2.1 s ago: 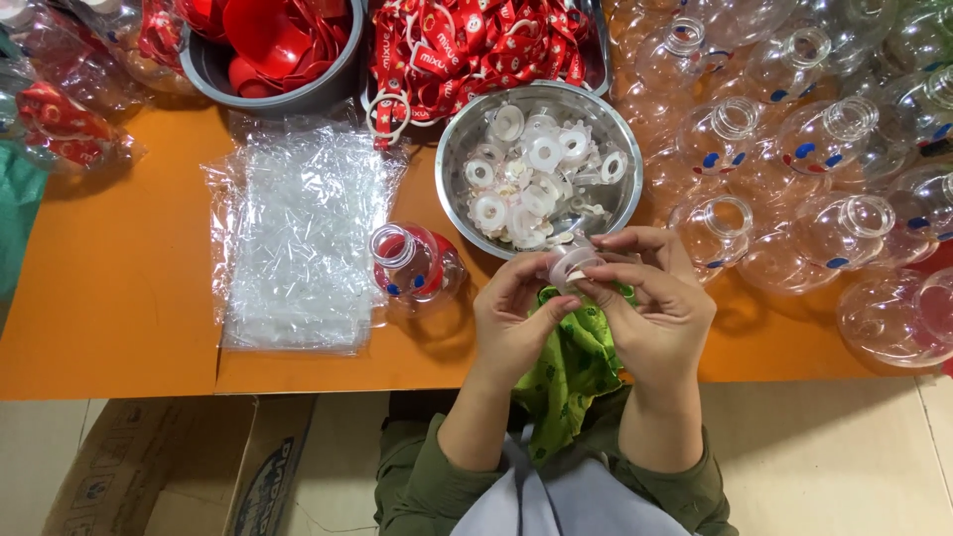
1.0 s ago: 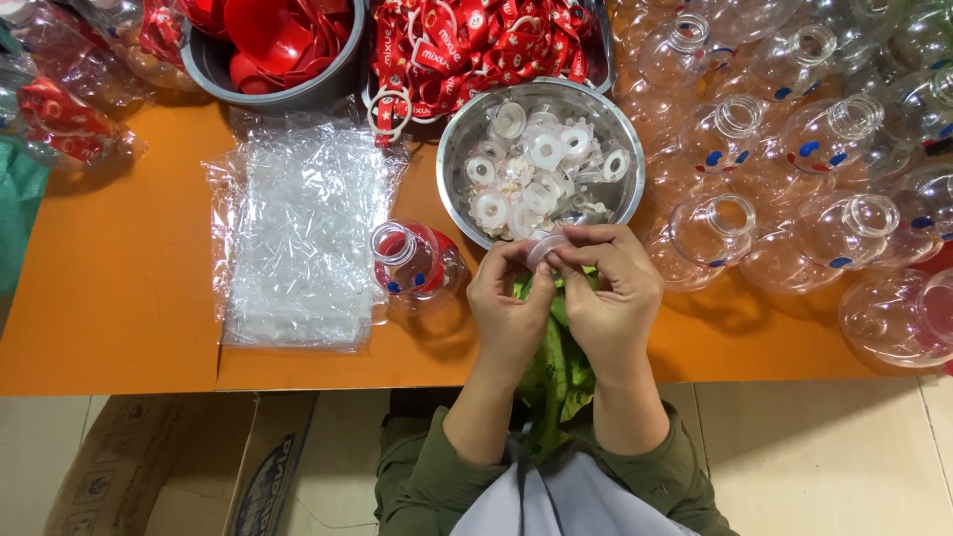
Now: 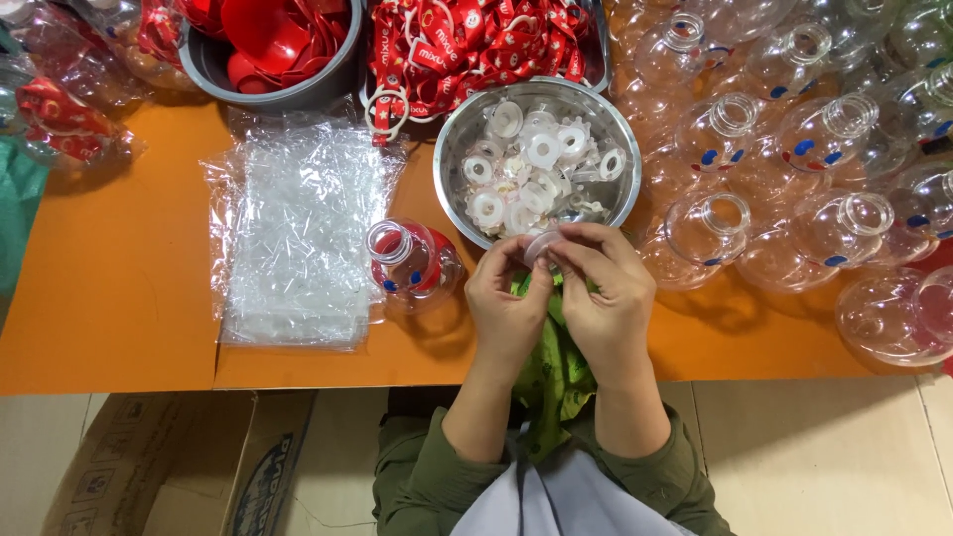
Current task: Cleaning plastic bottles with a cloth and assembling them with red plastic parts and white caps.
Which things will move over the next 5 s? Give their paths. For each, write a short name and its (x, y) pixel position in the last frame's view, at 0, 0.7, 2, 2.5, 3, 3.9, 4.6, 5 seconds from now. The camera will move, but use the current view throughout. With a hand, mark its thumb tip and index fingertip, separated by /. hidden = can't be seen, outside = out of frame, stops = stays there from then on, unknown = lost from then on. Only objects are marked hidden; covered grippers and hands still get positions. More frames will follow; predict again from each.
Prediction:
left hand: (543, 260)/(535, 243) (533, 256)/(523, 243) (530, 243)/(522, 235) (541, 249)/(535, 245) (538, 254)/(534, 243) stops
right hand: (557, 242)/(552, 246) (546, 239)/(552, 243) (545, 257)/(557, 220) (545, 249)/(542, 233) (550, 248)/(547, 234) (540, 263)/(548, 225) (538, 267)/(535, 258) (537, 261)/(536, 260)

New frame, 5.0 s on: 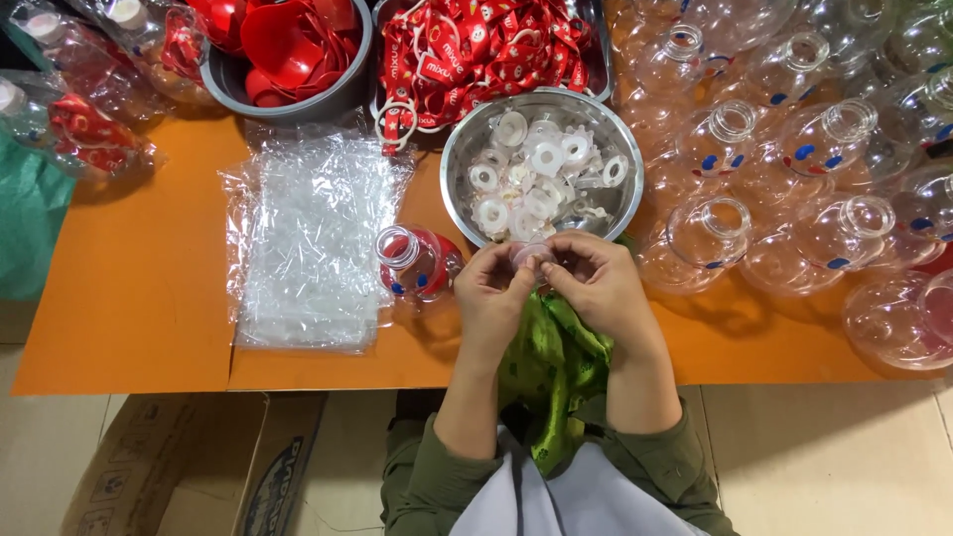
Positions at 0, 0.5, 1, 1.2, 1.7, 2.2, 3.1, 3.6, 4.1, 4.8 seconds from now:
translucent plastic bottle cap: (532, 256) (536, 256) (537, 255) (536, 255) (534, 255) (538, 255) (528, 241) (524, 230) stops
left hand: (536, 258)/(530, 249) (539, 262)/(534, 249) (535, 260)/(532, 247) (536, 260)/(532, 248) (534, 261)/(531, 250) (537, 263)/(533, 250) (534, 250)/(482, 203) (537, 246)/(501, 209) (522, 237)/(495, 210) (527, 232)/(503, 207)
right hand: (542, 264)/(541, 264) (539, 264)/(542, 259) (543, 265)/(545, 258) (546, 263)/(546, 258) (545, 258)/(545, 255) (550, 270)/(548, 263) (536, 243)/(538, 234) (542, 242)/(553, 242) (564, 206)/(555, 199) (558, 221)/(556, 222)

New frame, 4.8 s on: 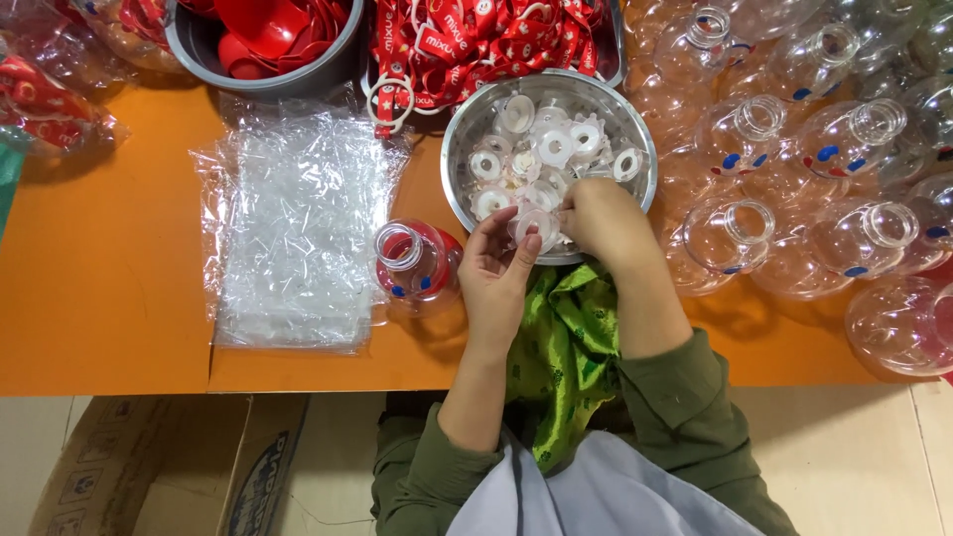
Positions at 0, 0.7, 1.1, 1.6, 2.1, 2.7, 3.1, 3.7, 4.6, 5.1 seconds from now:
translucent plastic bottle cap: (535, 228) (555, 248) (581, 270) (600, 284) (592, 275) (570, 269) (558, 260) (559, 260) (542, 258) (558, 262)
small white cap insert: hidden (601, 254) (609, 294) (600, 301) (595, 283) hidden hidden hidden hidden hidden
left hand: (540, 237)/(513, 208) (563, 266)/(528, 222) (591, 307)/(552, 252) (607, 322)/(570, 269) (602, 297)/(570, 259) (572, 280)/(550, 254) (557, 275)/(541, 249) (562, 275)/(547, 247) (540, 263)/(524, 246) (557, 270)/(547, 251)
right hand: (565, 219)/(562, 219) (602, 261)/(619, 243) (609, 287)/(620, 302) (620, 287)/(621, 299) (614, 271)/(610, 284) (595, 265)/(588, 279) (576, 258)/(577, 269) (570, 263)/(573, 236) (542, 271)/(557, 222) (563, 268)/(580, 226)

